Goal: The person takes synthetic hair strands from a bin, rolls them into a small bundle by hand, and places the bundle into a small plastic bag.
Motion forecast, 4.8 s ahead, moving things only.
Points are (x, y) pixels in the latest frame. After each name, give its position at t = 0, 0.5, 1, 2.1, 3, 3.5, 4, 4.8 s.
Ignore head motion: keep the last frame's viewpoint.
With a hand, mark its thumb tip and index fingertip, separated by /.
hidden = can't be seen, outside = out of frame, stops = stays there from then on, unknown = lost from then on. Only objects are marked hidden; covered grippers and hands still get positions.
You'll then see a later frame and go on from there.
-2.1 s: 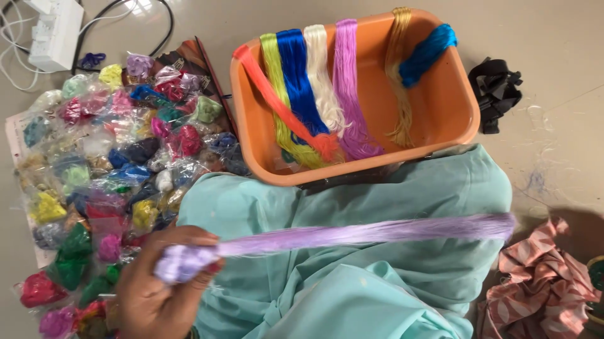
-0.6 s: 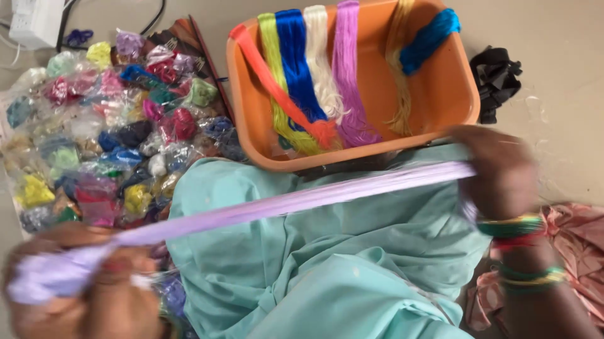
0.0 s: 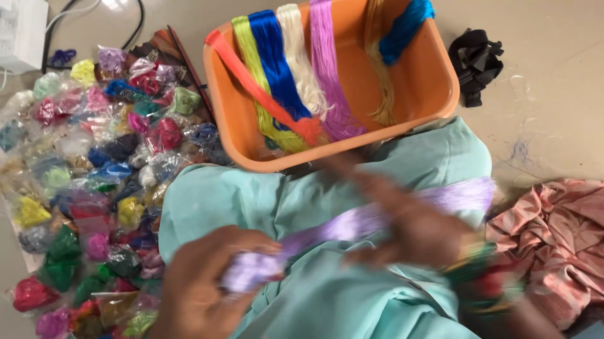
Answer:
lavender synthetic hair bundle: (354, 224) (294, 222) (358, 217) (361, 201) (404, 196) (281, 220) (332, 225) (371, 202)
left hand: (256, 281)/(266, 248) (132, 271)/(108, 248) (283, 280)/(288, 249) (257, 253)/(257, 231) (277, 248)/(278, 221) (123, 254)/(95, 239) (241, 246)/(232, 228) (291, 253)/(291, 227)
right hand: (362, 252)/(356, 163) (508, 167)/(502, 143) (351, 261)/(339, 166) (323, 258)/(293, 221) (334, 229)/(294, 186) (538, 190)/(526, 175) (348, 243)/(316, 210) (302, 250)/(276, 175)

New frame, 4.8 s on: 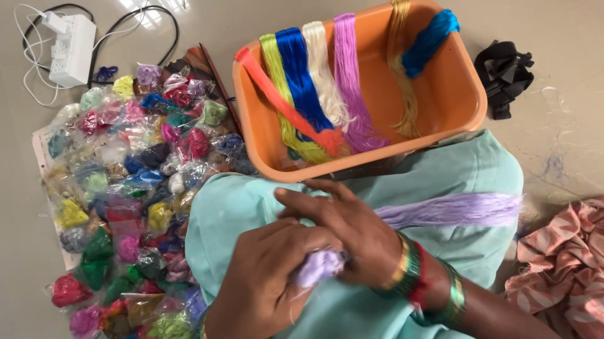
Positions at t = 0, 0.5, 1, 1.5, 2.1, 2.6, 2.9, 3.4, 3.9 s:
lavender synthetic hair bundle: (396, 217) (319, 225) (390, 215) (368, 220) (327, 217) (357, 215) (330, 241) (339, 216) (355, 229)
left hand: (316, 265)/(317, 240) (173, 247)/(149, 240) (279, 262)/(278, 240) (244, 254)/(237, 230) (205, 255)/(188, 235) (255, 254)/(245, 229) (259, 256)/(256, 234) (196, 261)/(186, 234) (243, 284)/(239, 250)
right hand: (325, 263)/(302, 188) (580, 202)/(572, 181) (344, 268)/(307, 239) (591, 212)/(582, 184) (434, 212)/(407, 197) (521, 175)/(511, 142) (349, 243)/(308, 206) (557, 194)/(531, 176) (441, 199)/(446, 133)

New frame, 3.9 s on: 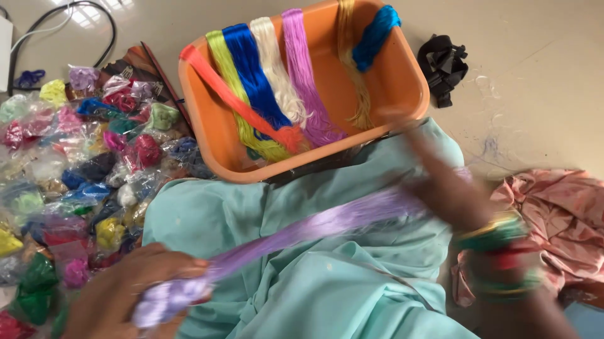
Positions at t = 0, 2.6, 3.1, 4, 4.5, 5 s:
lavender synthetic hair bundle: (311, 227) (280, 203) (340, 194) (366, 199) (319, 212) (326, 206)
left hand: (199, 298)/(191, 263) (93, 261)/(69, 255) (242, 266)/(239, 242) (264, 260)/(263, 235) (152, 258)/(134, 244) (208, 267)/(196, 244)

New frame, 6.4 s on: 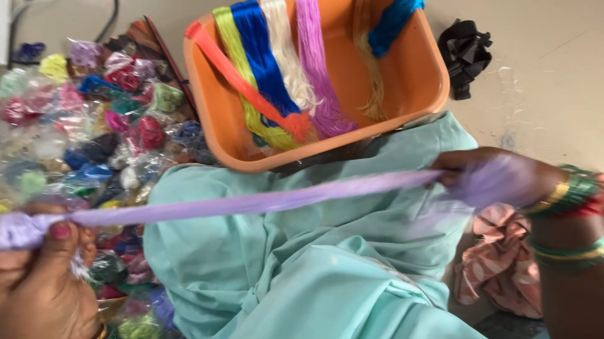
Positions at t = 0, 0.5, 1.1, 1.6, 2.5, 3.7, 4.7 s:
lavender synthetic hair bundle: (269, 202) (315, 212) (339, 208) (308, 215) (297, 218) stops
left hand: (71, 223)/(62, 221) (174, 235)/(158, 230) (409, 206)/(406, 217) (378, 200)/(389, 202) (353, 204)/(368, 213) (355, 239)/(323, 196) (349, 215)/(352, 224)
right hand: (446, 182)/(426, 188) (470, 199)/(456, 199) (473, 197)/(466, 182) (397, 230)/(390, 219) (366, 219)/(366, 206) (353, 238)/(333, 218) (358, 221)/(356, 208)

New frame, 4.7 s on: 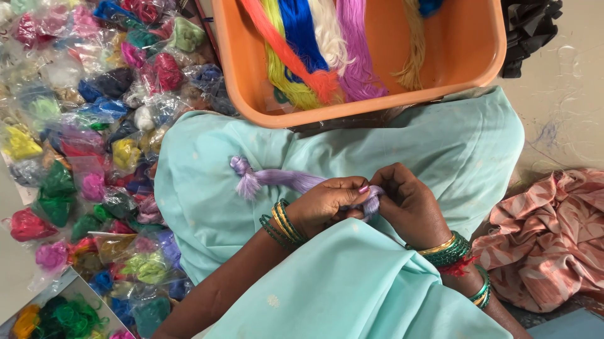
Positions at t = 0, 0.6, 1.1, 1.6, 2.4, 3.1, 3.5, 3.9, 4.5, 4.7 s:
lavender synthetic hair bundle: (309, 183) (311, 183) (309, 183) (314, 183) (457, 176) (352, 174) (373, 185) (333, 175) (345, 177) (345, 180)
left hand: (367, 189)/(369, 198) (373, 194)/(371, 200) (369, 180)/(380, 188) (358, 179)/(362, 182) (337, 179)/(332, 172) (281, 180)/(278, 171) (371, 219)/(384, 188) (318, 127)/(337, 118) (359, 212)/(358, 198) (359, 210)/(359, 201)
right hand: (375, 197)/(375, 183) (387, 196)/(385, 181) (390, 195)/(382, 179) (419, 185)/(413, 177) (580, 192)/(602, 172) (416, 188)/(411, 181) (434, 192)/(417, 177) (388, 218)/(366, 199) (357, 163)/(341, 155) (364, 176)/(346, 167)

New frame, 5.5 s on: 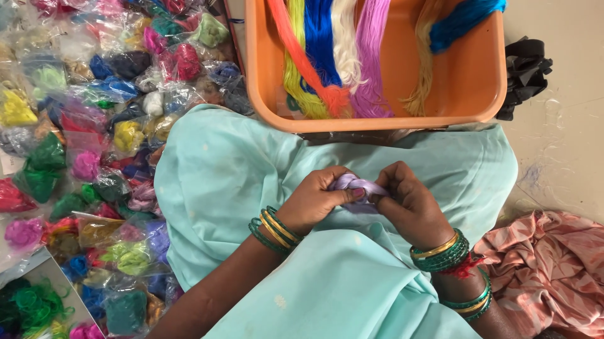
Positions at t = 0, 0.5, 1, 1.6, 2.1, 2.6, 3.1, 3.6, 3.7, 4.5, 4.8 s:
lavender synthetic hair bundle: (357, 188) (351, 193) (355, 184) (361, 180) (377, 187) (408, 196) (343, 193) (353, 209) (365, 197) (357, 208) (355, 205)
left hand: (360, 194)/(358, 190) (339, 169)/(349, 177) (354, 180)/(357, 170) (339, 193)/(335, 170) (309, 185)/(308, 178) (364, 203)/(358, 197) (342, 168)/(354, 161) (352, 188)/(363, 199) (365, 221)/(372, 192) (352, 184)/(360, 188) (352, 183)/(359, 191)
right hand: (377, 202)/(374, 185) (363, 200)/(366, 187) (373, 197)/(371, 178) (420, 188)/(413, 187) (462, 209)/(455, 206) (356, 214)/(360, 159) (360, 217)/(356, 201) (365, 209)/(355, 180) (376, 199)/(367, 179) (367, 210)/(360, 188) (374, 203)/(357, 186)

